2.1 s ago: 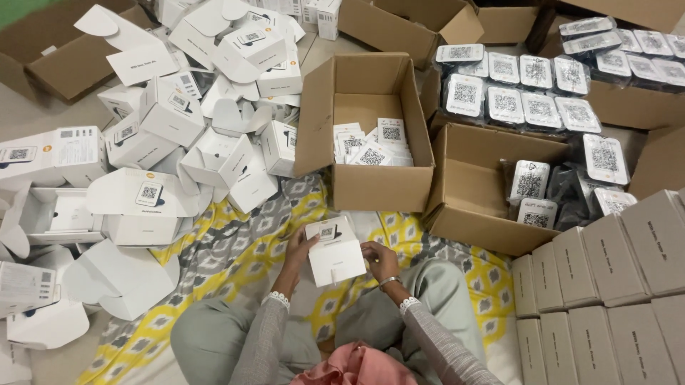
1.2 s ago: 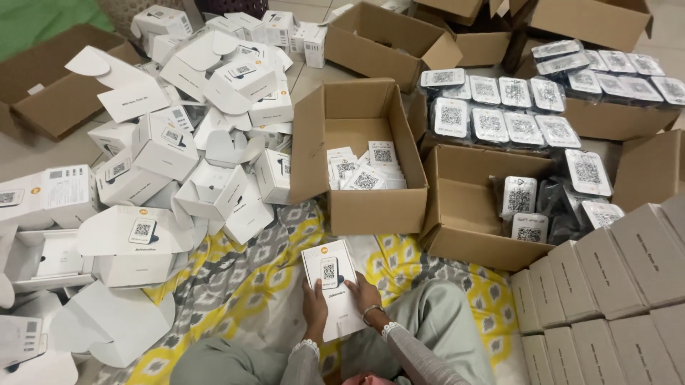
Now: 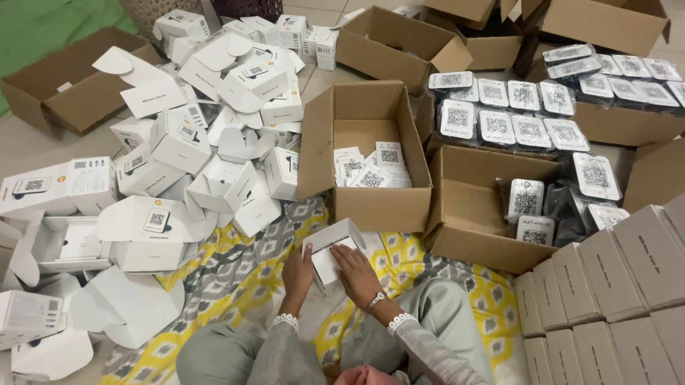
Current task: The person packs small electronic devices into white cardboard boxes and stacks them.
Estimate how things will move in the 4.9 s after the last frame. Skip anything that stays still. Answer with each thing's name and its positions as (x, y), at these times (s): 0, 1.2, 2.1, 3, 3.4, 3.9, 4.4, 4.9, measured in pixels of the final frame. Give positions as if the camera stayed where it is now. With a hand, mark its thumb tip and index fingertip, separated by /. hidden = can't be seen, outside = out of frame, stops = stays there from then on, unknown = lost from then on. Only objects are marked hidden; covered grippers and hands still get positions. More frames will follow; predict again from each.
white JioVoiceBox cardboard box: (334, 255) (336, 259) (338, 256) (337, 257) (338, 260) (335, 261) (341, 269) (382, 240)
left hand: (310, 245)/(306, 245) (306, 241)/(307, 242) (304, 241)/(317, 236) (302, 244)/(311, 237) (306, 249)/(308, 244) (323, 275)/(315, 257) (333, 289)/(301, 263) (367, 281)/(345, 223)
right hand: (339, 272)/(332, 249) (369, 258)/(366, 244) (369, 256)/(365, 245) (369, 259)/(360, 245) (370, 256)/(367, 246) (346, 254)/(360, 231) (352, 268)/(352, 241) (391, 272)/(402, 236)

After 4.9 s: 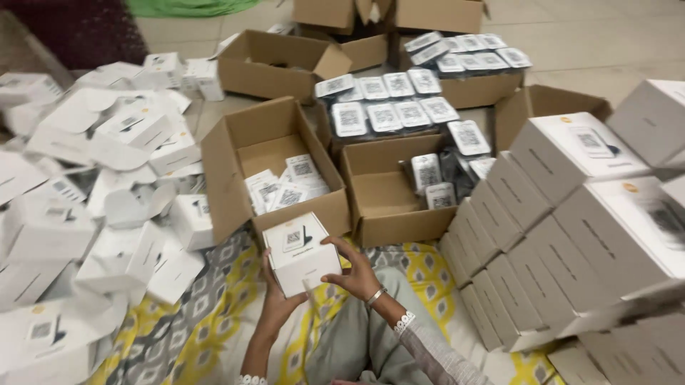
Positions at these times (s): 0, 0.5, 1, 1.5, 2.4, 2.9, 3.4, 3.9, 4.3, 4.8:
white JioVoiceBox cardboard box: (302, 255) (496, 151) (602, 122) (594, 111) (604, 130) stops
left hand: (306, 297)/(267, 249) (493, 203)/(467, 130) (626, 172)/(605, 106) (598, 156)/(572, 91) (448, 182)/(429, 135) (212, 284)/(171, 266) outside outside outside outside
right hand: (323, 280)/(323, 243) (523, 206)/(561, 168) (645, 176)/outside (587, 189)/(653, 132) (479, 179)/(482, 163) (246, 285)/(235, 275) outside outside outside outside

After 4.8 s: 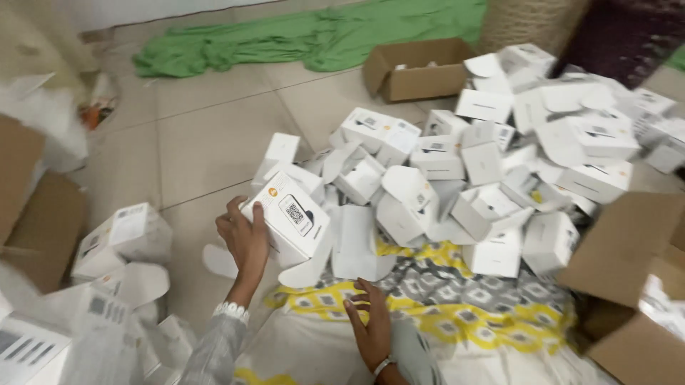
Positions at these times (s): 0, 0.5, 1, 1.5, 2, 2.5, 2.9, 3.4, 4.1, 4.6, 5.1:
white JioVoiceBox cardboard box: (285, 220) (551, 377) outside (560, 375) outside outside outside outside stops
left hand: (262, 205)/(242, 195) (518, 327)/(517, 324) (539, 368)/(513, 332) outside/(559, 360) (549, 377)/(543, 368) (517, 340)/(516, 344) (563, 321)/(522, 280) outside/(670, 382) outside outside outside/(619, 379)
right hand: (346, 305)/(359, 282) outside outside outside outside outside outside outside outside outside outside

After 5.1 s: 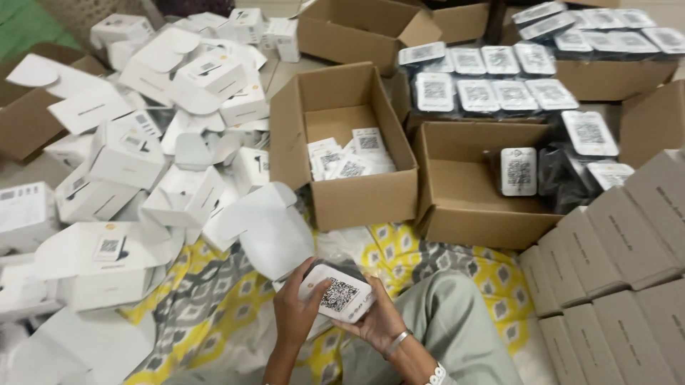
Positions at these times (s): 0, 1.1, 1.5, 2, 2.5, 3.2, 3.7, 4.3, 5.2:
plastic-wrapped QR code device: (336, 293) (316, 291) (307, 289) (307, 290) (320, 278) (320, 278) (320, 278) hidden hidden
white QR code card: (351, 169) (351, 169) (351, 169) (351, 169) (351, 169) (358, 175) (355, 142) (312, 286) (313, 313)
left hand: (328, 282)/(312, 257) (312, 320)/(288, 286) (298, 310)/(286, 289) (313, 314)/(295, 293) (338, 211)/(331, 195) (353, 180)/(340, 157) (338, 148)/(333, 148) (298, 294)/(294, 292) (271, 260)/(282, 250)
right hand: (371, 274)/(345, 281) (343, 308)/(359, 311) (334, 310)/(330, 277) (334, 308)/(314, 279) (351, 200)/(354, 166) (358, 195)/(366, 178) (365, 200)/(368, 178) (324, 296)/(318, 263) (331, 341)/(305, 289)

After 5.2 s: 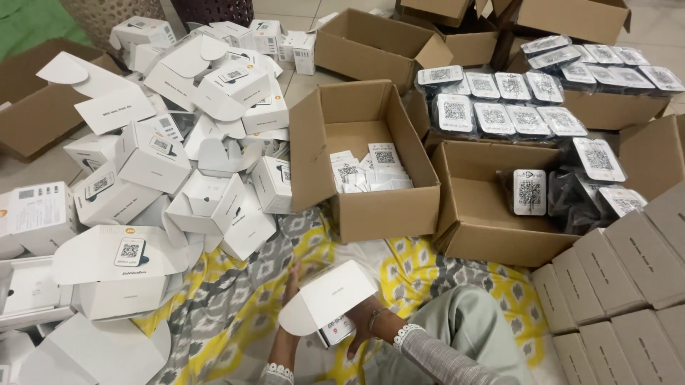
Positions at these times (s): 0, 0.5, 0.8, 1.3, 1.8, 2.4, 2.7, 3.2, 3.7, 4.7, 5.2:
white JioVoiceBox cardboard box: (330, 304) (325, 301) (330, 306) (326, 298) (326, 298) (336, 305) (336, 314) (336, 303) (333, 281) stops
left hand: (292, 271)/(300, 260) (267, 291)/(288, 275) (264, 292)/(288, 278) (261, 288)/(288, 270) (270, 283)/(289, 270) (313, 296)/(304, 290) (326, 317)/(305, 307) (331, 298)/(303, 301) (302, 264)/(296, 262) (292, 253)/(293, 250) (294, 260)/(296, 251)
right hand: (354, 355)/(325, 301) (338, 345)/(329, 303) (354, 324)/(366, 286) (338, 329)/(354, 289) (357, 295)/(367, 286) (384, 280)/(380, 279) (354, 304)/(358, 289) (360, 285)/(358, 286) (346, 277)/(337, 264) (352, 256)/(351, 244) (353, 267)/(349, 254)

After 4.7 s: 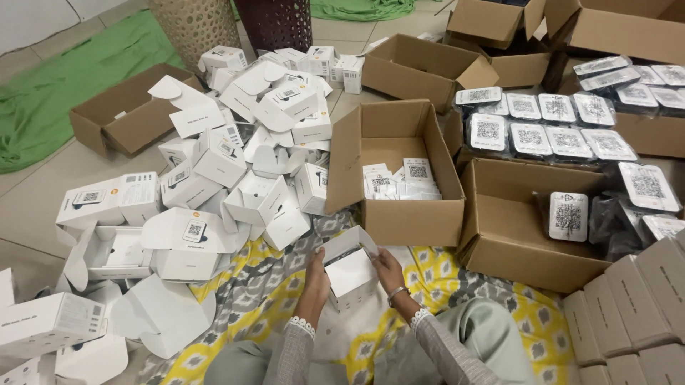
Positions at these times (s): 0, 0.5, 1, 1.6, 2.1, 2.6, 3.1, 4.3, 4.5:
white JioVoiceBox cardboard box: (349, 267) (348, 269) (348, 276) (353, 283) (402, 228) outside outside hidden hidden
left hand: (321, 249)/(324, 248) (320, 254)/(324, 248) (332, 276)/(330, 266) (345, 292)/(323, 274) (403, 273)/(380, 225) outside outside (409, 224)/(396, 189) (245, 273)/(213, 251)
right hand: (374, 259)/(375, 248) (373, 268)/(371, 256) (369, 245)/(369, 246) (358, 271)/(367, 255) (410, 273)/(432, 225) outside outside (584, 230)/(590, 223) (327, 259)/(320, 248)

